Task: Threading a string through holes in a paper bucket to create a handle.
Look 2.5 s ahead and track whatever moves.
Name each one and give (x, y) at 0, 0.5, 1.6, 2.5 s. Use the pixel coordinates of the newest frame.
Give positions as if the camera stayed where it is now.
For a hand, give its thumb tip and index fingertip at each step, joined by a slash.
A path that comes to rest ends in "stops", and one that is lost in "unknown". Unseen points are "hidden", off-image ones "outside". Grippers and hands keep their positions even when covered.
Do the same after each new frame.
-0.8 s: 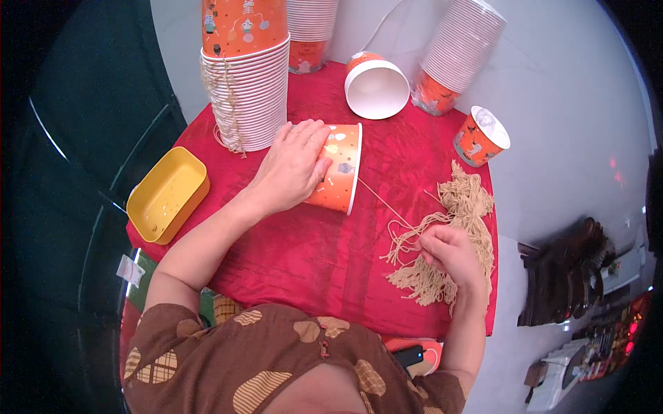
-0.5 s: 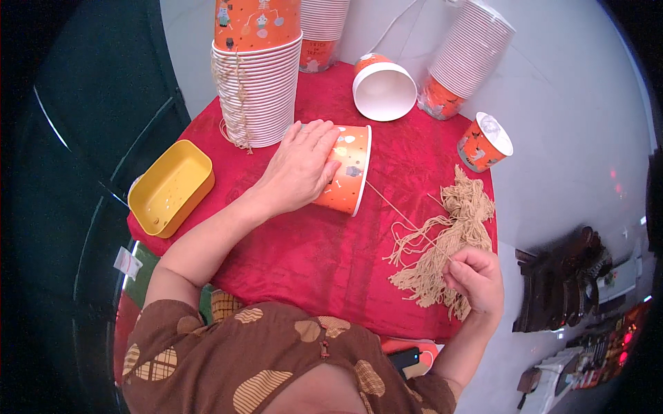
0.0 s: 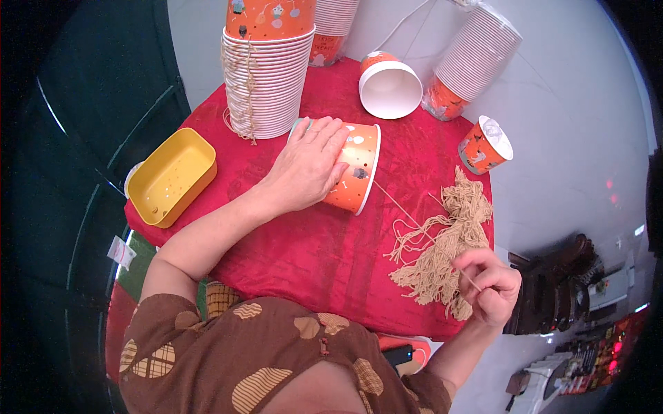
orange paper bucket: (345, 166) (343, 168) (353, 168) (332, 177)
tan string: (414, 221) (401, 222) (428, 209) (379, 218)
left hand: (342, 164)/(345, 129) (338, 179)/(342, 140) (320, 192)/(323, 179) (363, 227)/(375, 207)
right hand: (484, 294)/(467, 287) (478, 291)/(461, 276) (481, 221)/(483, 203) (407, 228)/(414, 190)

